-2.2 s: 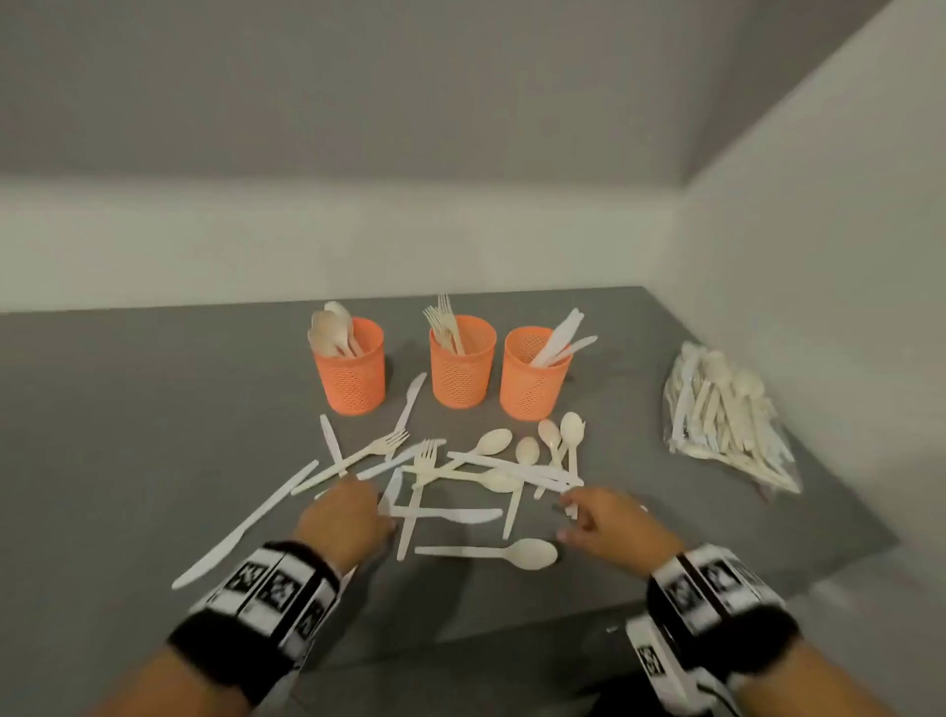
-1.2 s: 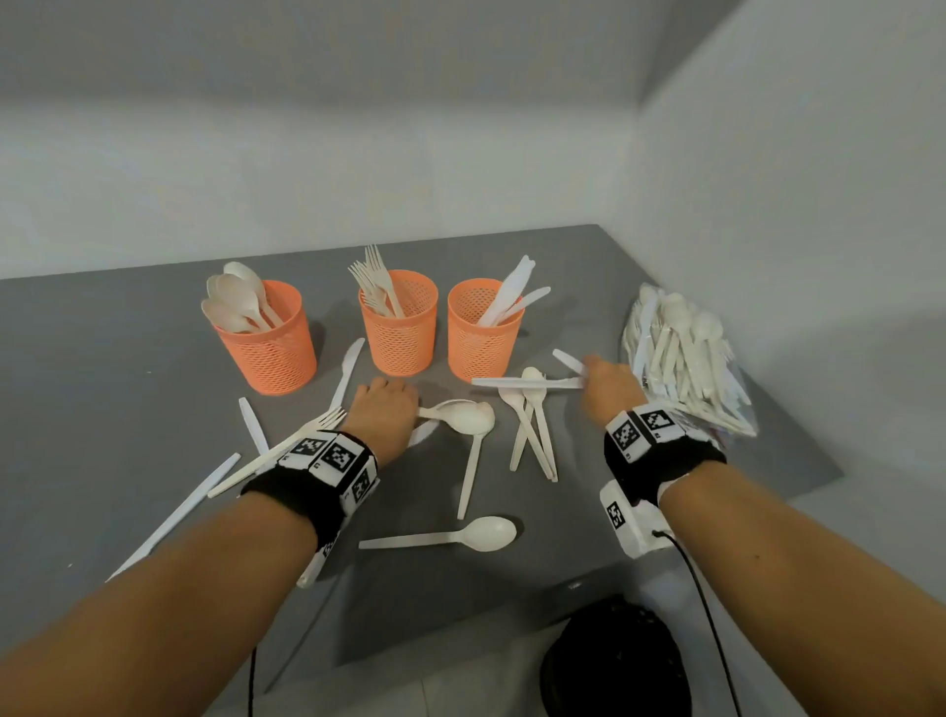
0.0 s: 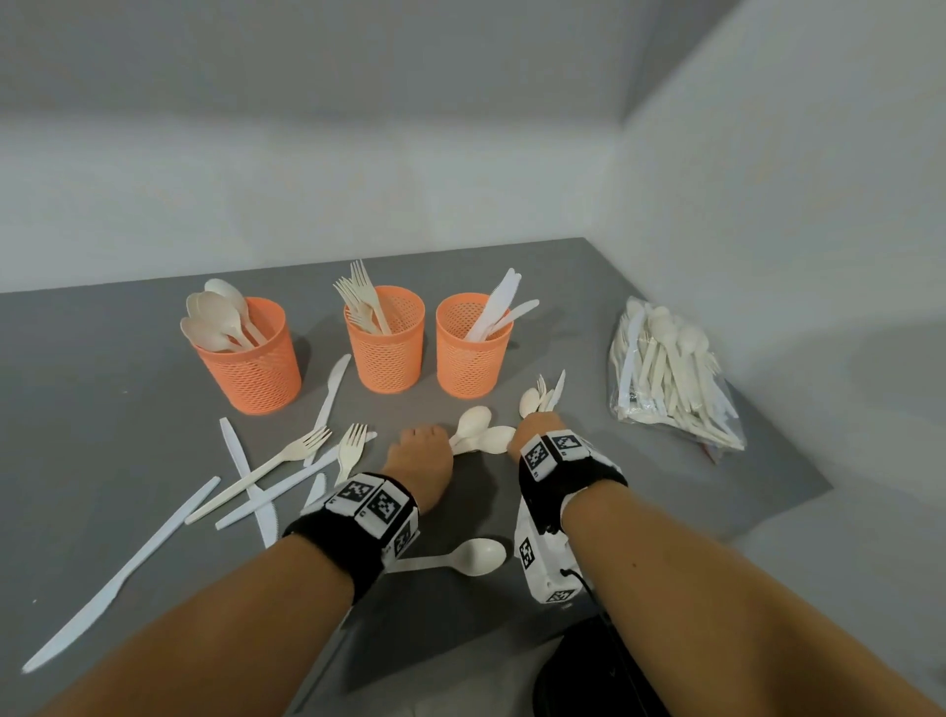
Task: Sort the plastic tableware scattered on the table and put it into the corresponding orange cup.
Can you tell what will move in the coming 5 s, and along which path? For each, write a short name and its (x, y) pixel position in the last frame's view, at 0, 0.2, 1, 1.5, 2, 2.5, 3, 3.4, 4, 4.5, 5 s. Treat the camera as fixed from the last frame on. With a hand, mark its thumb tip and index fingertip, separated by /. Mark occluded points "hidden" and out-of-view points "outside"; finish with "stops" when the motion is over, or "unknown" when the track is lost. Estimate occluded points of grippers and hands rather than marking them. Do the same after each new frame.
bunch of cream plastic spoons: (470, 436) (475, 427) (339, 351) (262, 354) (320, 340) (332, 325) (325, 329) (321, 333) (315, 339) (321, 360) (320, 352)
pair of white plastic knives: (553, 396) (562, 392) (421, 322) (378, 313) (337, 305) (393, 335) (379, 319) (462, 272) (460, 299) (452, 318) (452, 318)
left hand: (433, 444)/(431, 436) (432, 436)/(434, 428) (376, 356)/(385, 359) (290, 321)/(331, 339) (351, 304)/(367, 315) (374, 316)/(374, 302) (368, 331)/(382, 316) (343, 307)/(366, 318) (351, 329)/(333, 359) (348, 359)/(356, 360) (344, 362)/(349, 365)
right hand: (523, 435)/(528, 437) (525, 428)/(522, 430) (400, 329)/(394, 317) (292, 352)/(282, 335) (347, 335)/(319, 333) (357, 359)/(365, 355) (396, 342)/(382, 335) (450, 268)/(436, 256) (450, 276)/(447, 257) (326, 297)/(325, 300) (386, 250)/(368, 255)

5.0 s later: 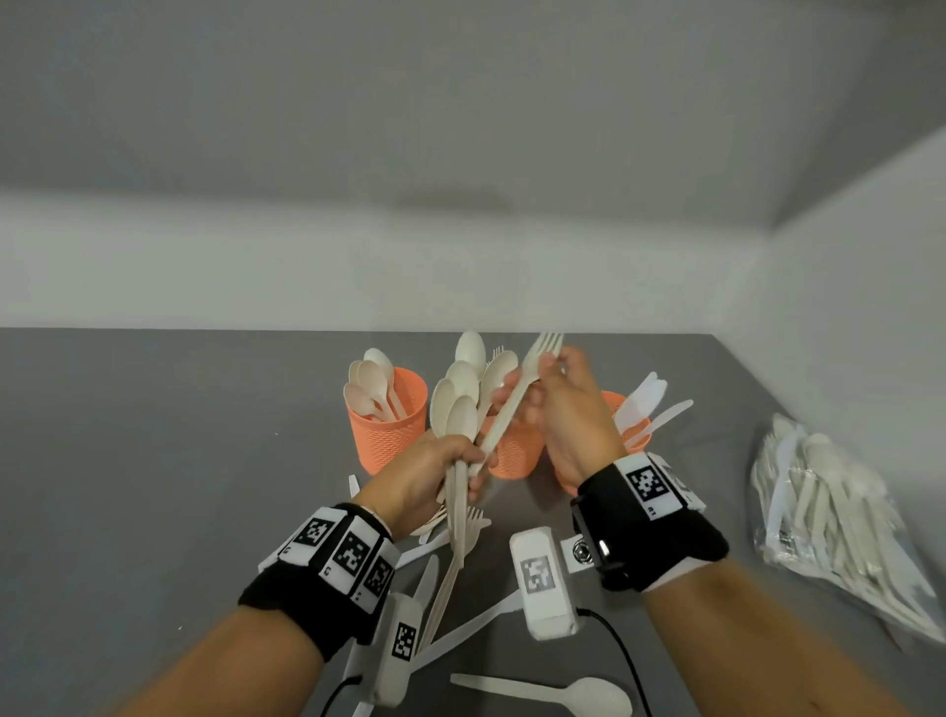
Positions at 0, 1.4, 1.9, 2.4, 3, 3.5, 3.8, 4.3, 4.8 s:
cream plastic spoon: (550, 692) (550, 692) (550, 692) (543, 696) (519, 672) (471, 644) hidden hidden hidden
white plastic knife: hidden hidden hidden (285, 588) (268, 629) (338, 501) (418, 515) hidden hidden
white plastic knife: (470, 628) (470, 628) (470, 628) (470, 628) (470, 628) (470, 628) (483, 615) (545, 545) hidden
white plastic knife: hidden (402, 559) (402, 559) (402, 559) (402, 559) (402, 559) (438, 546) (446, 520) hidden
cream plastic fork: hidden (395, 532) (395, 532) (395, 532) (395, 532) (395, 532) (427, 526) (450, 514) hidden
cream plastic fork: (451, 574) (451, 574) (451, 574) (451, 574) (451, 574) (451, 574) (451, 574) (530, 551) hidden
bunch of cream plastic spoons: (461, 436) (367, 318) (376, 352) (384, 385) stops
left hand: (487, 454)/(492, 457) (411, 301)/(385, 322) unknown

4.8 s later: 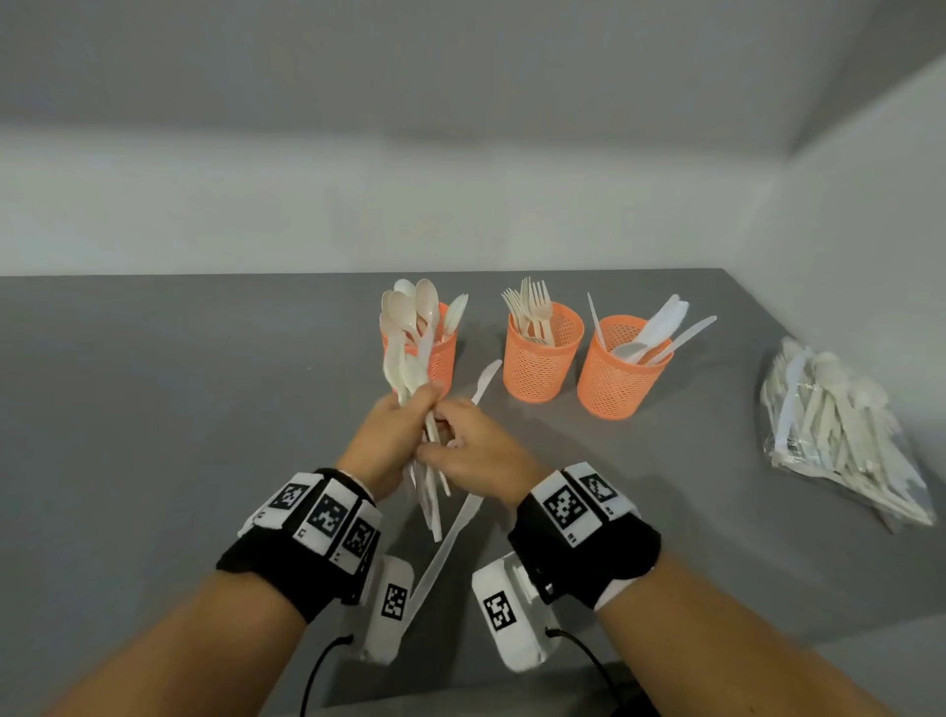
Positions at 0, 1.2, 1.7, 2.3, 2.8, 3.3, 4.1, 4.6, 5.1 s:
cream plastic spoon: hidden (373, 399) (359, 398) (409, 386) (453, 379) (468, 369) (488, 367) (504, 369) (494, 375)
white plastic knife: (482, 384) (462, 469) (408, 456) (458, 479) (533, 426) (681, 262) hidden hidden hidden
white plastic knife: (414, 470) (414, 470) (414, 470) (477, 501) (544, 427) (689, 259) hidden hidden hidden
white plastic knife: (440, 559) (472, 553) (419, 453) (469, 482) (533, 429) (678, 263) hidden hidden hidden
left hand: (443, 380)/(456, 402) (388, 391)/(372, 426) (372, 388)/(354, 423) (421, 389)/(412, 404) (483, 382)/(477, 392) (507, 389)/(511, 380) (532, 380)/(563, 387) (553, 384)/(592, 396) (543, 360)/(569, 368)
right hand: (417, 438)/(411, 432) (471, 511)/(491, 518) (441, 469)/(417, 456) (491, 515)/(479, 489) (545, 442)/(543, 433) (654, 260)/(652, 250) (605, 286)/(599, 292) (540, 357)/(536, 376) (565, 317)/(567, 320)

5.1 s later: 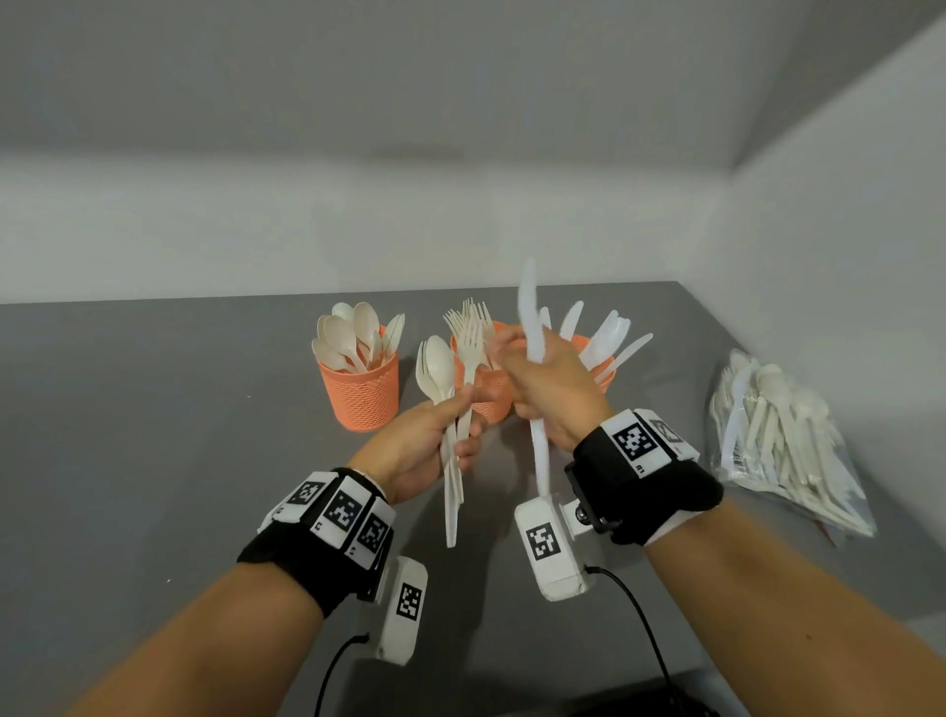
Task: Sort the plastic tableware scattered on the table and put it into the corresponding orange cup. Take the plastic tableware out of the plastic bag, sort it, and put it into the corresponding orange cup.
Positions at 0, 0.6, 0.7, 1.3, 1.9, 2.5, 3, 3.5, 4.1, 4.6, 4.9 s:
cream plastic spoon: (443, 396) (441, 394) (441, 397) (440, 396) (438, 392) (426, 405) (395, 410) (329, 387) hidden hidden hidden
left hand: (474, 385)/(503, 392) (470, 387)/(509, 391) (465, 386)/(506, 389) (472, 385)/(490, 375) (470, 383)/(491, 382) (454, 397)/(459, 414) (425, 388)/(419, 403) (339, 345)/(336, 311) unknown
right hand: (493, 342)/(494, 345) (457, 389)/(439, 383) (456, 394)/(436, 389) (588, 272)/(569, 260) (568, 278)/(571, 243) (495, 260)/(479, 264) (469, 281)/(458, 282) (476, 307)/(497, 263) unknown

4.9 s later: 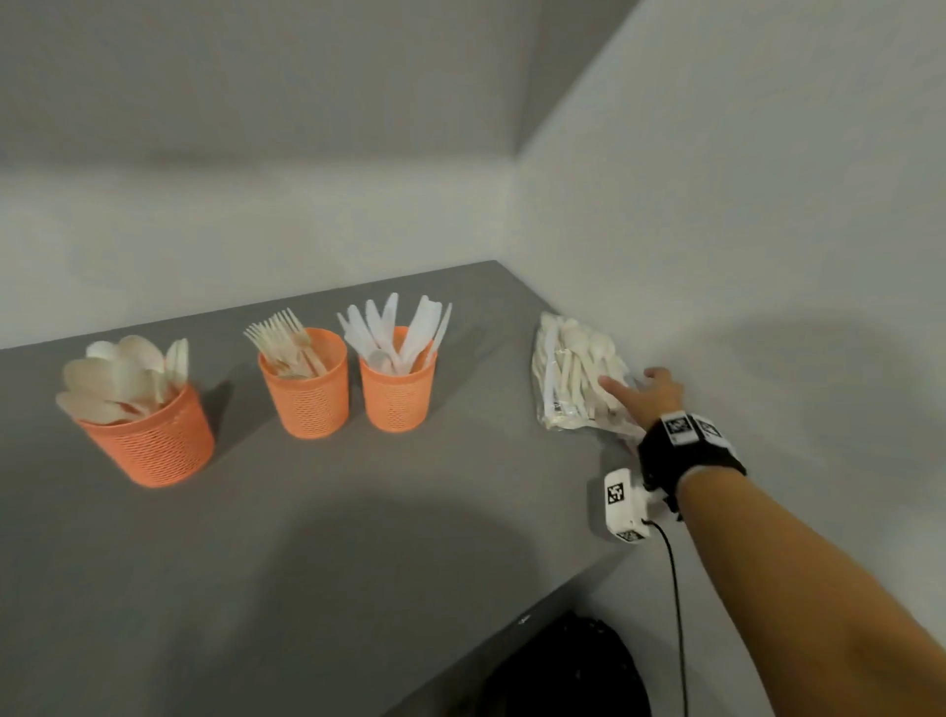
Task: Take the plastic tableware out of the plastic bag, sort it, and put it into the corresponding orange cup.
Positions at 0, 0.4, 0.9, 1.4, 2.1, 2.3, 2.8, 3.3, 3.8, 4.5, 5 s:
clear plastic zip bag of cutlery: (582, 375) hidden hidden hidden (309, 530) (319, 530) (309, 510) (328, 495) (320, 498) (307, 503) (307, 503)

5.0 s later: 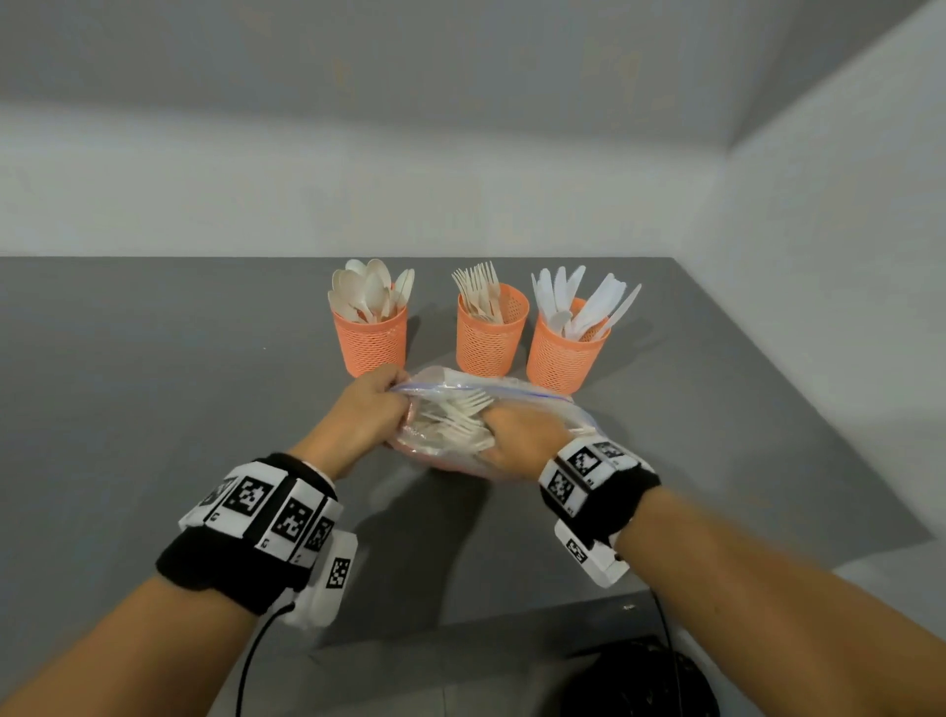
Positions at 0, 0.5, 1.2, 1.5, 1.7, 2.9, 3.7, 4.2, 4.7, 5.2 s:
clear plastic zip bag of cutlery: (480, 423) (478, 435) (507, 443) stops
bunch of cream plastic forks and spoons: (464, 418) (509, 368) (559, 325) (537, 271) (481, 275) (460, 319) (473, 312) (478, 305) (446, 301) (445, 326)
bunch of white plastic knives: hidden hidden hidden hidden hidden (494, 297) (513, 300) (527, 293) (629, 176) (576, 296)
left hand: (404, 408)/(417, 400) (430, 371)/(438, 352) (461, 303)/(478, 329) (556, 291)/(528, 285) (513, 261)/(507, 259) (497, 310)/(506, 301) (500, 288)/(511, 291) (509, 268)/(515, 292) (464, 255)/(474, 277) (477, 312)/(486, 309)
right hand: (462, 433)/(465, 415) (503, 417)/(493, 365) (518, 345)/(519, 361) (494, 296)/(497, 291) (468, 322)/(462, 283) (494, 300)/(492, 278) (505, 304)/(491, 286) (510, 284)/(494, 300) (599, 210)/(592, 206) (565, 271)/(559, 278)

